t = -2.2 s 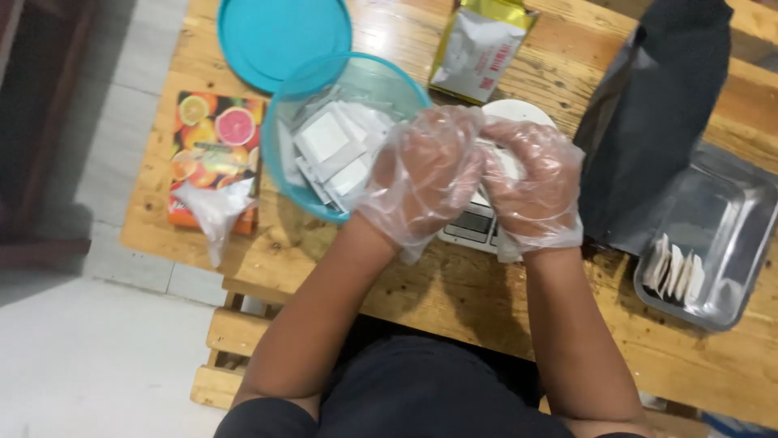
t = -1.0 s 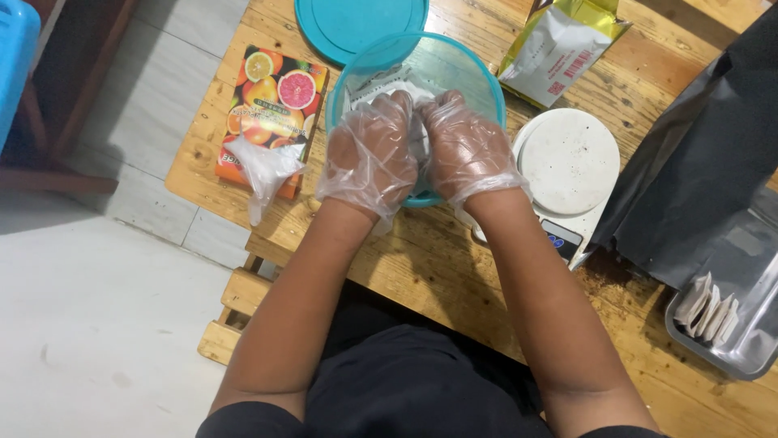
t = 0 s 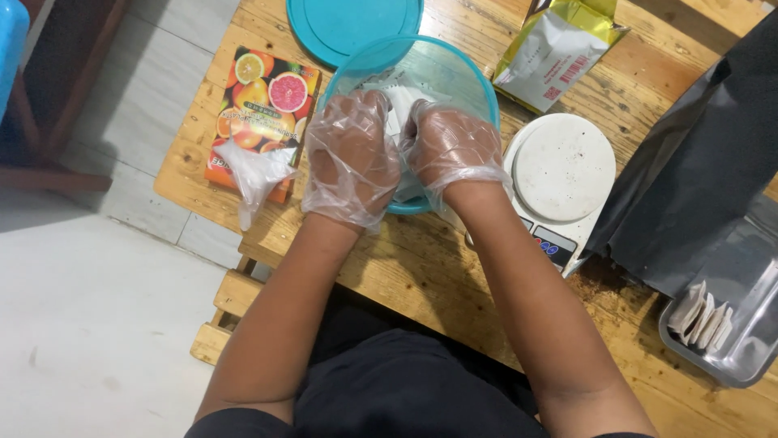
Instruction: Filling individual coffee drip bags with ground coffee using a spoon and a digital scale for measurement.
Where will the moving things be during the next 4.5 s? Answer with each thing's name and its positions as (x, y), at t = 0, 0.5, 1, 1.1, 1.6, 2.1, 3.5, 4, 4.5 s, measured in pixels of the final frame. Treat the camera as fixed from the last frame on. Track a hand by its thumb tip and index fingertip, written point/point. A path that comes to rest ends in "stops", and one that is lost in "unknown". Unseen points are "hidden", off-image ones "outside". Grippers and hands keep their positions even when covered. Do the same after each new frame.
white paper drip coffee bag: (400, 109) (400, 110) (400, 111) (400, 112) (395, 101) (404, 104) (400, 104) (419, 110) (419, 98)
left hand: (385, 135)/(382, 107) (393, 136)/(384, 105) (392, 135)/(384, 106) (391, 135)/(384, 110) (397, 132)/(374, 81) (380, 123)/(368, 92) (386, 122)/(391, 96) (409, 128)/(400, 84) (405, 116)/(396, 93)
right hand: (410, 143)/(411, 137) (425, 134)/(420, 131) (426, 133)/(421, 127) (427, 132)/(423, 131) (413, 126)/(420, 131) (439, 122)/(441, 126) (406, 133)/(407, 94) (412, 131)/(412, 90) (430, 122)/(421, 74)

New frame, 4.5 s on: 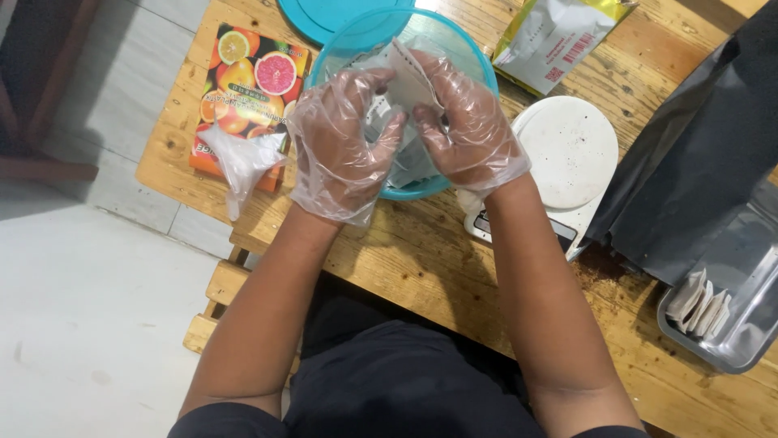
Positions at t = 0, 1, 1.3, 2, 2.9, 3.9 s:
white paper drip coffee bag: (411, 79) (393, 88) (395, 88) (400, 96) stops
left hand: (397, 99)/(387, 74) (411, 106)/(371, 70) (408, 113)/(389, 78) (408, 121)/(385, 73) (408, 119)/(376, 75) (408, 129)/(386, 91)
right hand: (424, 106)/(413, 52) (428, 114)/(403, 77) (409, 125)/(396, 66) (405, 130)/(396, 77) (409, 114)/(395, 74) (421, 115)/(403, 75)

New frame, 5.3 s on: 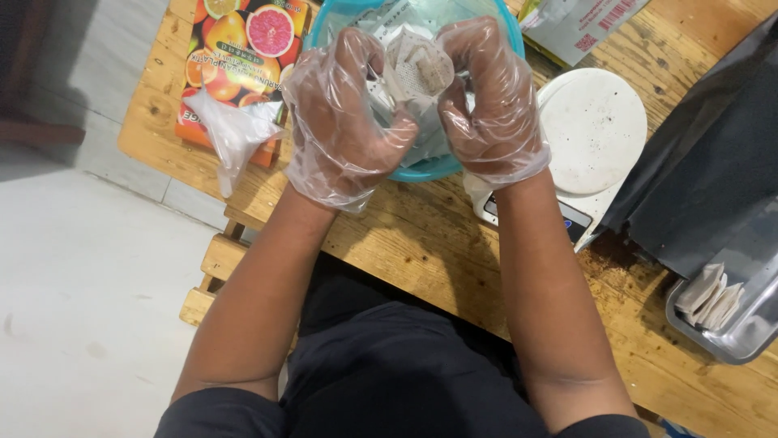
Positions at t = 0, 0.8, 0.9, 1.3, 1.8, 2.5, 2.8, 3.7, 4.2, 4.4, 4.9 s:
white paper drip coffee bag: (419, 68) (416, 70) (417, 73) (415, 80) (422, 78) (626, 138) (687, 194) (646, 269) (625, 301) (606, 294) (599, 295)
left hand: (408, 101)/(341, 38) (387, 93)/(363, 35) (391, 92)/(350, 45) (397, 77)/(381, 40) (410, 87)/(387, 38) (588, 125)/(624, 94) (655, 182)/(694, 155) (642, 273)/(641, 240) (610, 301)/(625, 282) (592, 296)/(609, 276) (587, 294)/(601, 275)
right hand: (464, 82)/(439, 60) (458, 74)/(435, 40) (454, 74)/(435, 43) (444, 72)/(445, 43) (449, 68)/(469, 33) (641, 152)/(657, 118) (688, 194)/(713, 176) (640, 289)/(684, 255) (631, 292)/(637, 292) (587, 261)/(595, 273) (591, 252)/(596, 265)

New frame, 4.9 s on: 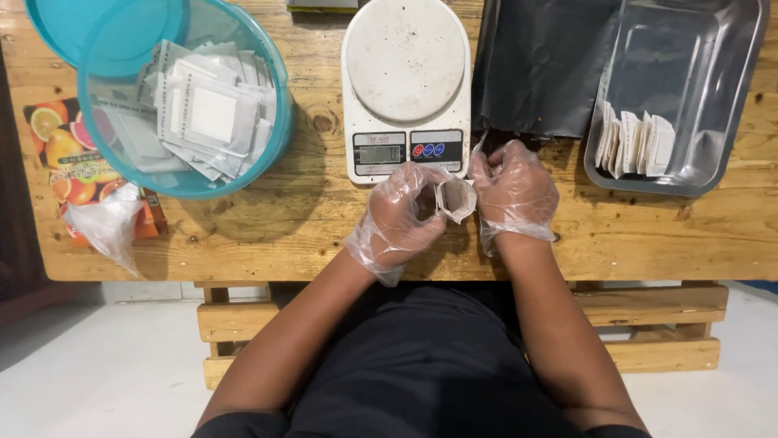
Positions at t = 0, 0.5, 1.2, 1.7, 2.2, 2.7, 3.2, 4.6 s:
white paper drip coffee bag: (456, 198) (452, 199) (477, 181) (495, 155) (498, 144) (498, 159) (486, 174) (446, 138)
long metal spoon: (481, 142) (489, 143) (509, 147) (512, 147) (515, 147) (518, 147) (528, 184) (451, 143)
left hand: (446, 204)/(446, 179) (445, 203)/(443, 178) (469, 186)/(468, 161) (484, 169)/(487, 133) (491, 153)/(491, 120) (483, 173)/(502, 132) (472, 180)/(484, 155) (438, 148)/(435, 121)
right hand: (478, 158)/(494, 168) (489, 165)/(499, 166) (515, 162)/(516, 151) (526, 147)/(530, 142) (497, 142)/(505, 139) (529, 167)/(527, 156) (546, 208)/(545, 200) (462, 150)/(458, 147)

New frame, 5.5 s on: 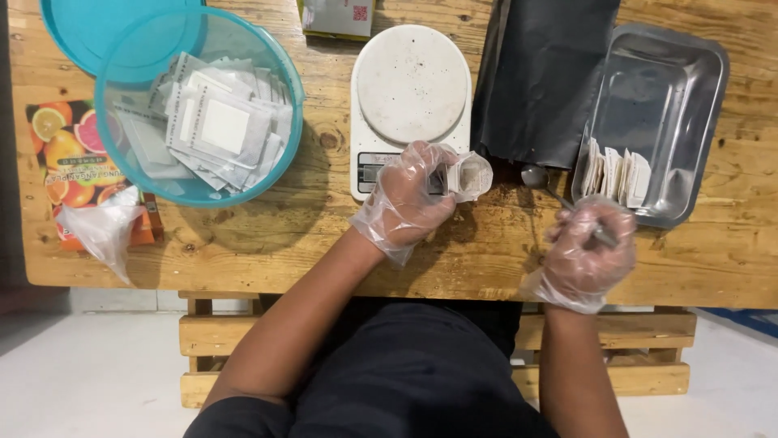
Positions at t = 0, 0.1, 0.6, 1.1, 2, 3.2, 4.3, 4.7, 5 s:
long metal spoon: (564, 203) (556, 206) (524, 214) (505, 208) (551, 215) hidden (521, 177) (524, 196) (544, 201)
left hand: (449, 190)/(453, 162) (451, 192)/(453, 163) (451, 190)/(453, 164) (451, 186)/(450, 161) (460, 173)/(456, 152) (468, 169)/(454, 153) (457, 177)/(454, 157) (463, 179)/(456, 162) (453, 178)/(450, 152)
right hand: (592, 207)/(584, 213) (578, 218)/(569, 221) (541, 232)/(530, 231) (516, 224)/(509, 217) (583, 233)/(572, 231) (537, 193)/(528, 179) (552, 191)/(530, 195) (571, 215)/(551, 221) (600, 225)/(577, 229)

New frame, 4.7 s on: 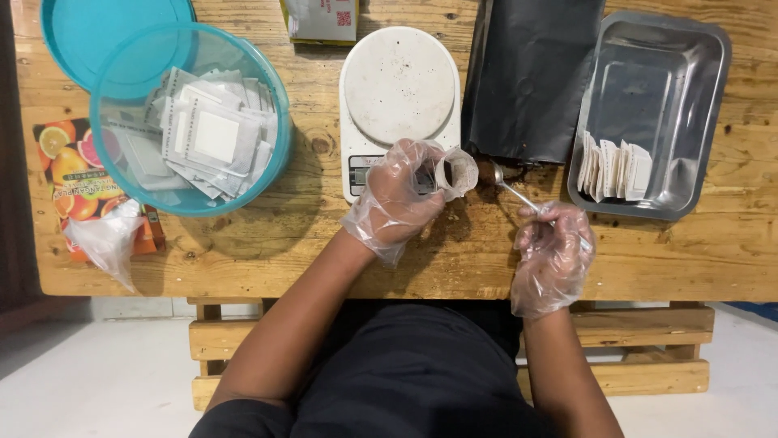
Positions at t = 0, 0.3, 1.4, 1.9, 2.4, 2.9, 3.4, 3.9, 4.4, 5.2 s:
long metal spoon: (518, 195) (537, 200) (549, 202) (533, 187) (529, 182) (526, 177) (537, 199) (503, 178) (500, 179) (506, 200)
left hand: (450, 181)/(443, 164) (440, 179)/(436, 154) (431, 175)/(429, 149) (440, 173)/(436, 150) (436, 170)/(438, 143) (439, 172)/(440, 146) (433, 176)/(434, 151) (433, 172)/(432, 146) stops
right hand: (567, 212)/(546, 219) (594, 222)/(572, 227) (566, 237)/(556, 236) (533, 213)/(518, 206) (513, 168)/(501, 161) (559, 196)/(533, 198) (566, 220)/(544, 221) (513, 204)/(499, 195) (527, 202)/(509, 200) (542, 231)/(520, 225)

